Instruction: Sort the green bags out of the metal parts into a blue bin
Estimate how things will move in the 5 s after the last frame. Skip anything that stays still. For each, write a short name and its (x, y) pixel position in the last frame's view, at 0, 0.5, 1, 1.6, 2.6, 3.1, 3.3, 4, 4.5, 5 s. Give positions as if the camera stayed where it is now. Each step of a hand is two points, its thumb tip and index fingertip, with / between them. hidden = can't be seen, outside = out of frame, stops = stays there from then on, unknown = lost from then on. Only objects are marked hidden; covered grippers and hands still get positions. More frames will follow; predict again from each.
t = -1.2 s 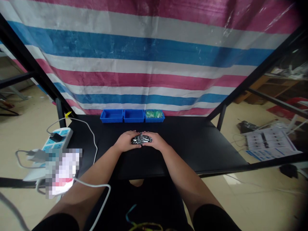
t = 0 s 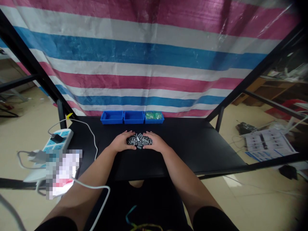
left hand: (136, 149)/(136, 133) (134, 149)/(134, 132) (128, 149)/(129, 134) (132, 150)/(132, 133) (138, 151)/(140, 135) (139, 150)/(140, 138) (138, 148)/(140, 138) (138, 149)/(139, 137) (136, 153)/(137, 135) (137, 153)/(138, 137)

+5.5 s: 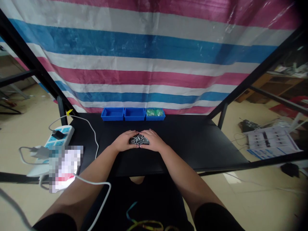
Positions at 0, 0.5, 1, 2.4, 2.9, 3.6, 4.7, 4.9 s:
left hand: (139, 148)/(140, 133) (139, 146)/(139, 134) (139, 145)/(137, 136) (138, 145)/(140, 133) (138, 145)/(140, 133) (139, 145)/(140, 134) (138, 148)/(140, 132) (135, 148)/(135, 128)

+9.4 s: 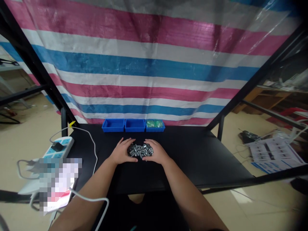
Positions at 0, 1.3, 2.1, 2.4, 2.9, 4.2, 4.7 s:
pile of small metal parts: (141, 151) (139, 149) (123, 147) stops
blue plastic bin: (155, 126) (155, 126) (155, 126) (155, 125) (165, 130) (176, 156) (167, 150)
bunch of green bags: (154, 124) (154, 124) (154, 124) (154, 123) (165, 128) (174, 152) (154, 155)
left hand: (137, 162)/(136, 140) (138, 163)/(140, 142) (132, 144)/(133, 140) (132, 144)/(133, 142) (130, 143)/(131, 140) (141, 165)/(130, 140) (142, 168)/(134, 142)
right hand: (143, 161)/(143, 143) (140, 162)/(139, 143) (157, 137)/(160, 129) (156, 132)/(160, 126) (165, 136)/(169, 135) (170, 166)/(171, 153) (164, 162)/(165, 151)

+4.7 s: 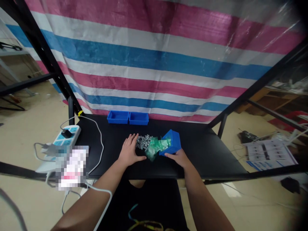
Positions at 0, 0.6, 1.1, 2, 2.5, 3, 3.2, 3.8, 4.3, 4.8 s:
blue plastic bin: (170, 143) (160, 138) (181, 131) (169, 124) (159, 120) stops
bunch of green bags: (157, 147) (147, 150) (157, 148) (157, 148) (157, 148) (157, 148) (157, 148) (151, 146) (147, 143) (143, 138)
left hand: (145, 158)/(138, 134) (145, 161)/(142, 136) (145, 160)/(142, 137) (145, 161)/(142, 137) (145, 160)/(143, 139) (144, 157)/(143, 144) (144, 155)/(143, 145) (145, 161)/(142, 142) (143, 156)/(143, 137) (141, 147)/(139, 135)
right hand: (165, 154)/(167, 144) (163, 147)/(168, 132) (186, 138)/(187, 135) (175, 120)/(175, 124) (163, 121)/(165, 120) (166, 125)/(170, 121) (170, 141)/(172, 134) (156, 162)/(158, 138) (149, 155)/(149, 139) (148, 142)/(147, 135)

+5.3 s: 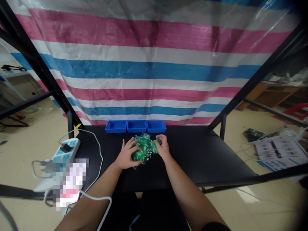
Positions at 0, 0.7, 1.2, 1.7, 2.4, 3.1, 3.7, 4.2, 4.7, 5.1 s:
small green bag: (158, 141) (162, 140) (153, 139) (148, 134) (152, 123) stops
small green bag: hidden hidden hidden hidden hidden (143, 134) (151, 127) hidden hidden hidden
left hand: (141, 162)/(141, 150) (138, 158)/(140, 150) (138, 151)/(137, 143) (138, 135)/(139, 135) (138, 138)/(137, 136) (139, 136)/(137, 132) (138, 135)/(137, 133) (141, 136)/(141, 131) (141, 135)/(141, 133) (141, 135)/(139, 134)
right hand: (155, 141)/(158, 137) (165, 137)/(164, 137) (157, 136)/(156, 137) (150, 131)/(151, 133) (155, 127)/(157, 126) (146, 135)/(145, 131) (155, 130)/(156, 131) (149, 132)/(149, 133) (144, 135)/(146, 136) (144, 135)/(146, 134)

